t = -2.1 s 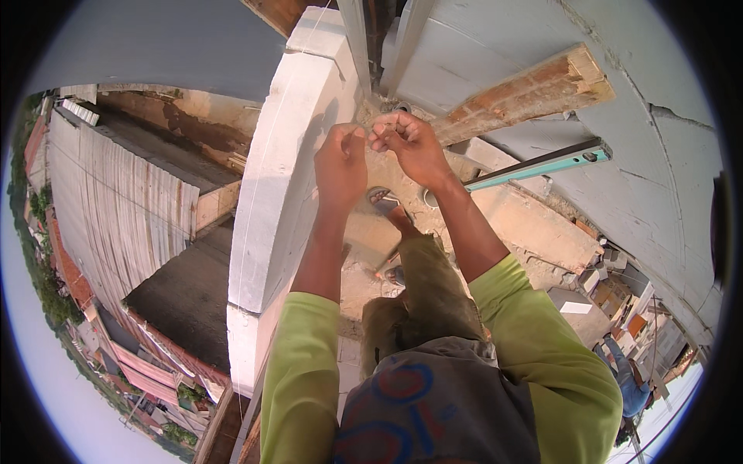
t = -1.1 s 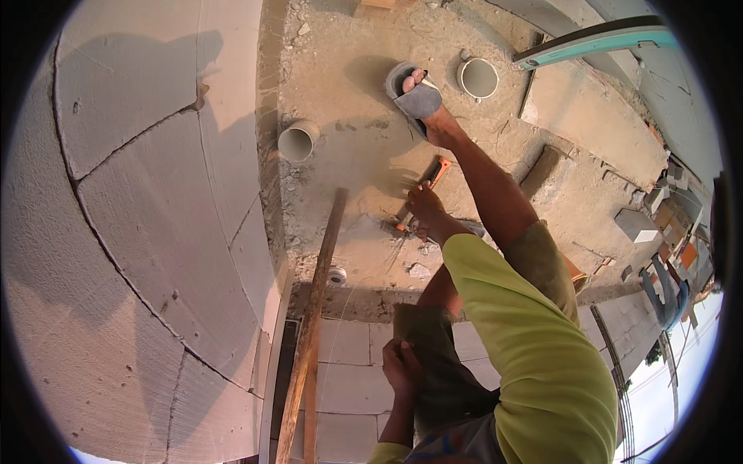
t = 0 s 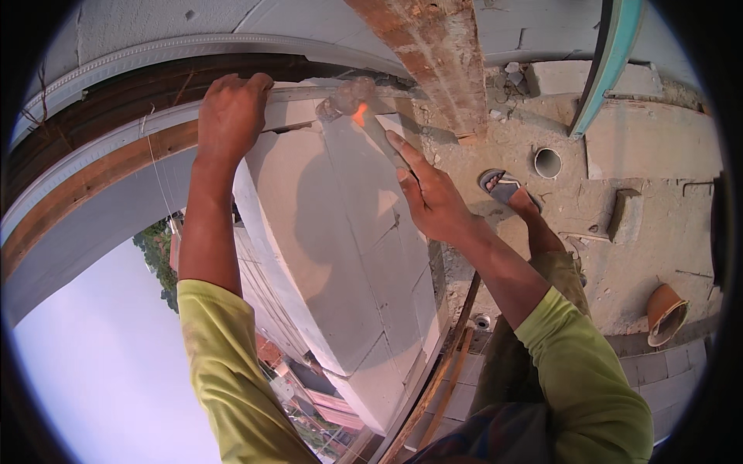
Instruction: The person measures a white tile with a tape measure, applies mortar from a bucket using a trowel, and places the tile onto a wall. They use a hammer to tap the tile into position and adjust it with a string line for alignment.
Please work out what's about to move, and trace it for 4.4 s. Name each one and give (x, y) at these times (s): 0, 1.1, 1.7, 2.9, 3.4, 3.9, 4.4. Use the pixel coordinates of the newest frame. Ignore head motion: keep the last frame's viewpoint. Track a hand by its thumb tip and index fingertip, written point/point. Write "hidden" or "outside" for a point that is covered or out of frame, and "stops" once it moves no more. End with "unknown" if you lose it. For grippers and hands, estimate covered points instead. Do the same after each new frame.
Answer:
hammer with orange and black handle: (385, 144) (335, 101) (319, 112) (303, 142) (302, 140) (329, 134) (545, 246)
left hand: (263, 92)/(262, 85) (252, 83)/(256, 79) (247, 87)/(251, 82) (266, 97)/(244, 106) (267, 96)/(243, 100) (275, 91)/(250, 94) (436, 269)/(395, 263)
right hand: (403, 175)/(394, 130) (344, 131)/(340, 85) (334, 140)/(329, 96) (325, 151)/(345, 113) (324, 146)/(343, 112) (348, 137)/(362, 108) (550, 244)/(545, 220)

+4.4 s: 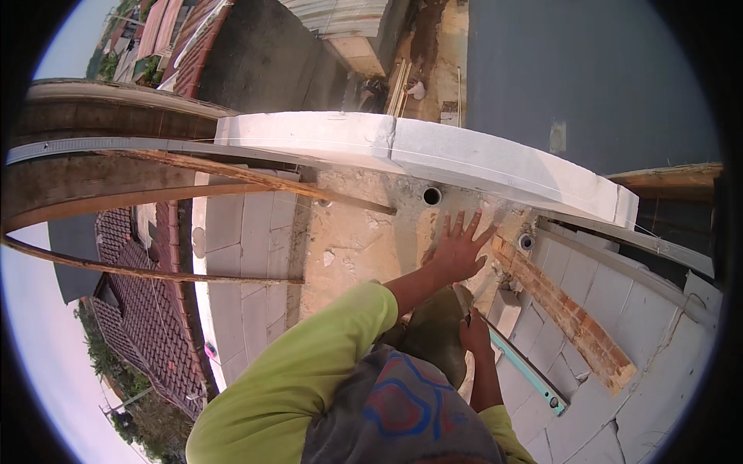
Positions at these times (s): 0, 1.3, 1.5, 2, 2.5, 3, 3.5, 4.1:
hammer with orange and black handle: (469, 319) (219, 381) stops
left hand: (478, 257)/(488, 227) (343, 417)/(350, 415) (326, 424)/(333, 422) (338, 424)/(349, 420) (343, 430)/(352, 425) (382, 456)/(389, 450) (370, 455)/(378, 450) (330, 391)/(339, 386)
right hand: (464, 318)/(471, 312) (226, 373)/(221, 366) (232, 375)/(226, 369) (204, 335)/(202, 328) (286, 388)/(293, 387) (303, 412)/(303, 411) (317, 421)/(315, 420) (312, 380)/(307, 375)

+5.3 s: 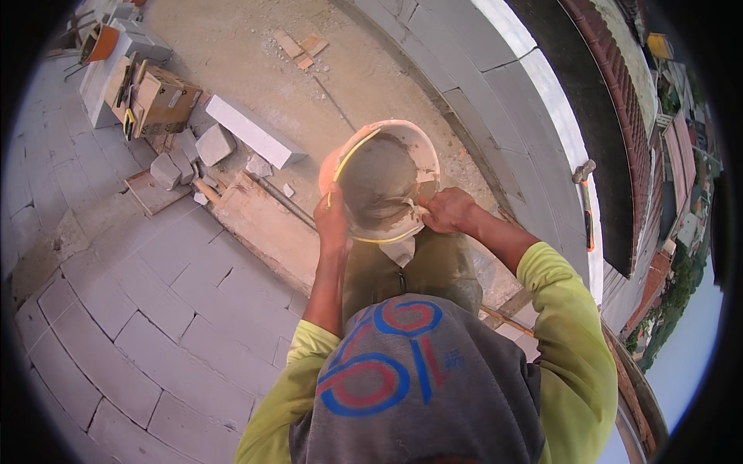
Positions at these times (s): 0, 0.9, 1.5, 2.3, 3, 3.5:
mortar bucket with yellow handle: (381, 181) (357, 3) (330, 11) (361, 43) (380, 60) (372, 75)
trowel with wooden handle: (416, 208) outside outside (410, 62) (445, 33) outside
left hand: (332, 183)/(349, 186) (275, 30)/(304, 27) (255, 35)/(279, 44) (281, 67)/(311, 72) (308, 94)/(326, 95) (324, 112)/(324, 115)
right hand: (425, 217)/(425, 203) outside (487, 9)/(494, 7) (433, 66)/(432, 57) (467, 26)/(463, 46) outside/(496, 2)

